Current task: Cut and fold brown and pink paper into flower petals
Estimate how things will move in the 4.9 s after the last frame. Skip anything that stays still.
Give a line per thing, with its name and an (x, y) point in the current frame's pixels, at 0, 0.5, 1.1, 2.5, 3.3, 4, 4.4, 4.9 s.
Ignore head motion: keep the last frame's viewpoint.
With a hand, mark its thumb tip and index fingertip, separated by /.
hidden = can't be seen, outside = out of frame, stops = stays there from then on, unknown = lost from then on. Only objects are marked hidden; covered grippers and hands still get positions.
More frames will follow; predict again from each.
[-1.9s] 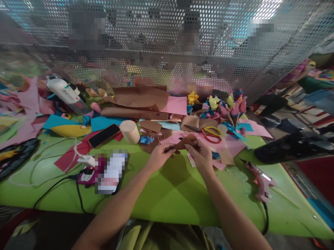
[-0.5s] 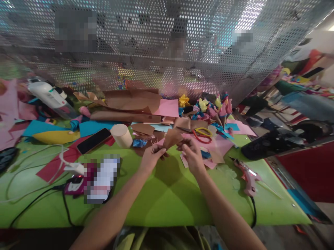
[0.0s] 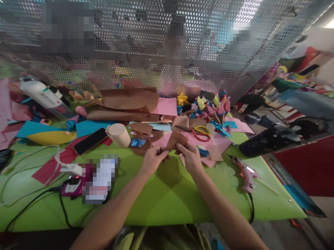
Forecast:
small folded brown paper: (176, 141) (181, 142) (184, 142) (180, 144) (175, 142) (168, 143) (165, 142) (165, 142)
left hand: (170, 151)/(168, 155) (170, 152)/(170, 155) (170, 151)/(171, 151) (168, 150)/(168, 157) (168, 150)/(165, 156) (163, 145)/(162, 150) (160, 144)/(159, 148) (160, 145)/(157, 151)
right hand: (176, 145)/(176, 146) (175, 147)/(177, 146) (177, 146)/(179, 145) (171, 150)/(173, 148) (170, 149)/(171, 150) (184, 141)/(185, 146) (200, 137)/(194, 129) (199, 135)/(196, 127)

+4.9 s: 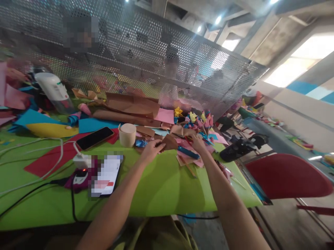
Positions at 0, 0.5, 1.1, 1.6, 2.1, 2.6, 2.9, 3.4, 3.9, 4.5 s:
small folded brown paper: (170, 142) (169, 141) (169, 141) (170, 142) (170, 142) (170, 143) (170, 144) (170, 145) (171, 146) (172, 150)
red and yellow scissors: (189, 138) (200, 143) (188, 163) (189, 164) stops
left hand: (166, 144)/(162, 150) (167, 144)/(163, 149) (167, 143)/(163, 149) (167, 144)/(163, 150) (168, 144)/(164, 150) (168, 144)/(163, 151) (168, 145)/(163, 151) (169, 146)/(166, 151) (168, 148)/(166, 151) (171, 151)/(168, 155)
right hand: (191, 142)/(189, 136) (196, 143)/(194, 135) (190, 168)/(180, 158) (189, 168)/(179, 157) (188, 167)/(178, 158) (187, 169)/(181, 158) (188, 169)/(180, 159) (187, 170)/(182, 161) stops

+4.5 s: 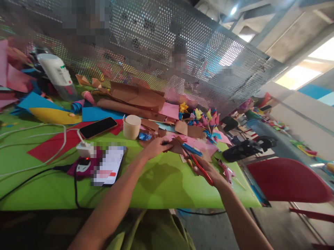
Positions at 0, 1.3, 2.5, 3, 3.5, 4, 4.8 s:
small folded brown paper: (176, 145) (176, 146) (174, 142) (170, 134) (170, 136) (172, 141) (166, 139)
red and yellow scissors: (195, 162) (195, 162) (195, 145) (199, 139) stops
left hand: (176, 146)/(171, 150) (176, 147)/(169, 152) (173, 142)/(172, 145) (168, 135)/(168, 135) (168, 136)/(167, 136) (172, 141)/(168, 140) (165, 135)/(164, 135)
right hand: (192, 168)/(185, 159) (190, 167)/(185, 162) (194, 148)/(192, 140) (185, 132)/(181, 132) (177, 140)/(177, 138) (179, 137)/(177, 135) (197, 138)/(195, 135)

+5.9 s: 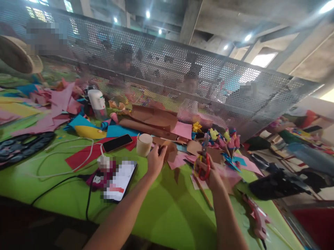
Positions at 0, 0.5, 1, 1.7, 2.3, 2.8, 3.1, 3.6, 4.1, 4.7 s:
small folded brown paper: (170, 151) (171, 152) (173, 154) (173, 153) (172, 152) (171, 152) (170, 153) (170, 152) (175, 152) (182, 157)
red and yellow scissors: (203, 163) (188, 169) (185, 170) (186, 170) (187, 168) (188, 169) (188, 169) (199, 165) (216, 164) (220, 167)
left hand: (165, 146)/(163, 151) (166, 147)/(165, 150) (168, 149)/(167, 152) (167, 148)/(166, 152) (167, 147)/(165, 152) (167, 147)/(164, 152) (166, 147)/(164, 150) (167, 147)/(165, 151) (172, 153)/(169, 157) (181, 161)/(180, 157)
right hand: (198, 161)/(199, 154) (186, 167)/(178, 164) (182, 169)/(177, 169) (183, 168)/(177, 167) (181, 168)/(179, 166) (180, 169)/(181, 168) (180, 169)/(181, 169) (192, 162)/(191, 160) (213, 164)/(212, 159) (182, 164)/(182, 163)

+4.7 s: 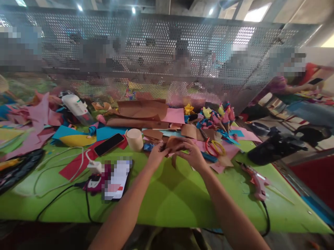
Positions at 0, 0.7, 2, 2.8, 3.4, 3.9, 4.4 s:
small folded brown paper: (174, 144) (177, 146) (177, 147) (174, 147) (178, 148) stops
left hand: (173, 149)/(172, 145) (176, 149)/(178, 143) (176, 148)/(177, 147) (173, 146)/(173, 146) (179, 153)/(179, 148) (178, 152)/(178, 147) (180, 156)/(179, 151)
right hand: (174, 152)/(174, 151) (181, 144)/(183, 148) (181, 146)/(182, 150) (176, 149)/(177, 150) (180, 145)/(182, 149) (182, 144)/(186, 149) (183, 144)/(186, 148)

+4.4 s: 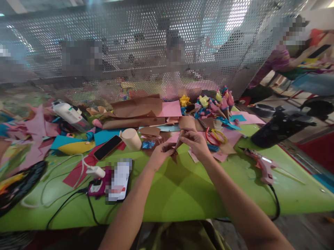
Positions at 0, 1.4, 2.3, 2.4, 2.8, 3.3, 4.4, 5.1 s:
small folded brown paper: (177, 142) (177, 142) (175, 142) (175, 142) (176, 143) (174, 144) (170, 139) (170, 142)
left hand: (178, 150)/(177, 145) (174, 143)/(174, 147) (179, 149)/(178, 151) (179, 149)/(179, 150) (172, 146)/(175, 140) (171, 148)/(172, 148) (165, 140)/(163, 142) (166, 141)/(164, 144)
right hand: (180, 138)/(183, 142) (184, 134)/(186, 138) (174, 144)/(178, 145) (175, 143)/(178, 145) (176, 146)/(175, 147) (174, 149)/(172, 148) (178, 140)/(176, 139) (177, 142)/(175, 139)

